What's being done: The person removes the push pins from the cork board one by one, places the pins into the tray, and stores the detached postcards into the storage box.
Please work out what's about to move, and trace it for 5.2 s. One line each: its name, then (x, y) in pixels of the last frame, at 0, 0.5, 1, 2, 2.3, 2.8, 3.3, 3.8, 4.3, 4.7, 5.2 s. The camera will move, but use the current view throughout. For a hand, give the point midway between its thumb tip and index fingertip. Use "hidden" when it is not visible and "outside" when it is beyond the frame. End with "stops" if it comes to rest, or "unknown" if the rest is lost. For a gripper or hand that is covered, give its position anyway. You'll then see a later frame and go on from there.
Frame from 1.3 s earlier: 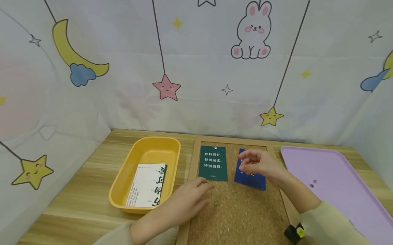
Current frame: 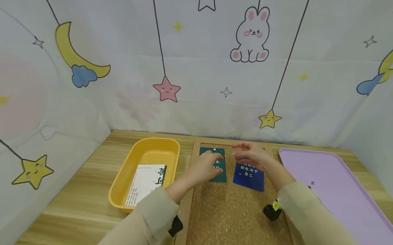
right hand: (228, 150) (224, 148) (219, 150) (214, 147) (213, 148) stops

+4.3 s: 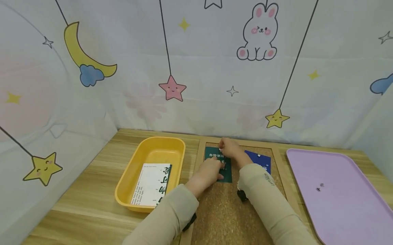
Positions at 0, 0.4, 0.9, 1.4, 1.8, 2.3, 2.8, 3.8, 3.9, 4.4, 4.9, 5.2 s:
right hand: (217, 148) (215, 149) (217, 149) (216, 148) (217, 149) (216, 149) (217, 150) (213, 150) (213, 150) (211, 151) (211, 152) (210, 155)

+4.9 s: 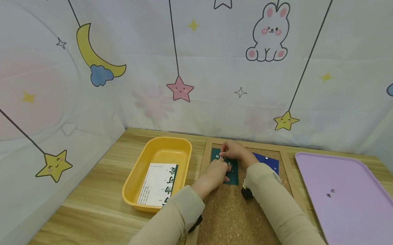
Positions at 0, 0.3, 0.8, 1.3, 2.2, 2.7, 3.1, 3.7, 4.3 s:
silver push pin: hidden hidden hidden hidden (261, 158) (284, 155) (294, 157) (316, 159) (329, 168)
right hand: (217, 154) (217, 156) (222, 156) (232, 156) (257, 160) (278, 156) (289, 156) (310, 159) (322, 168)

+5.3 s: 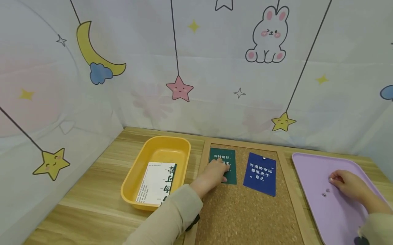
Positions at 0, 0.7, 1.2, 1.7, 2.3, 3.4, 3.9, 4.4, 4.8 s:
left hand: (226, 172) (225, 172) (226, 172) (225, 169) (209, 161) (133, 162) (129, 164) (131, 165) (132, 168)
right hand: (324, 179) (321, 176) (312, 164) (296, 159) (279, 158) (243, 154) (234, 158) stops

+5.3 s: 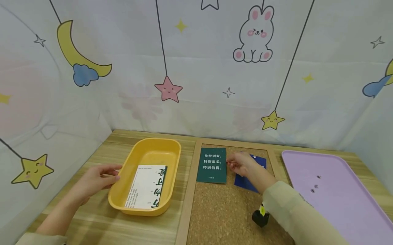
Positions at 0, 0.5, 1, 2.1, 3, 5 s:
dark green postcard: (212, 165) (211, 163) (211, 163) (207, 160) (193, 160) (159, 171)
right hand: (223, 157) (220, 155) (220, 155) (217, 153) (204, 152) (163, 158)

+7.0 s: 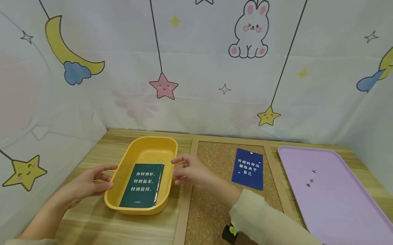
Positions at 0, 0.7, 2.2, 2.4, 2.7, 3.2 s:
left hand: (114, 175) (121, 169) (188, 201) (192, 203) (196, 207) (211, 205)
right hand: (169, 167) (206, 167) (255, 173) (259, 172) (263, 169) (264, 163)

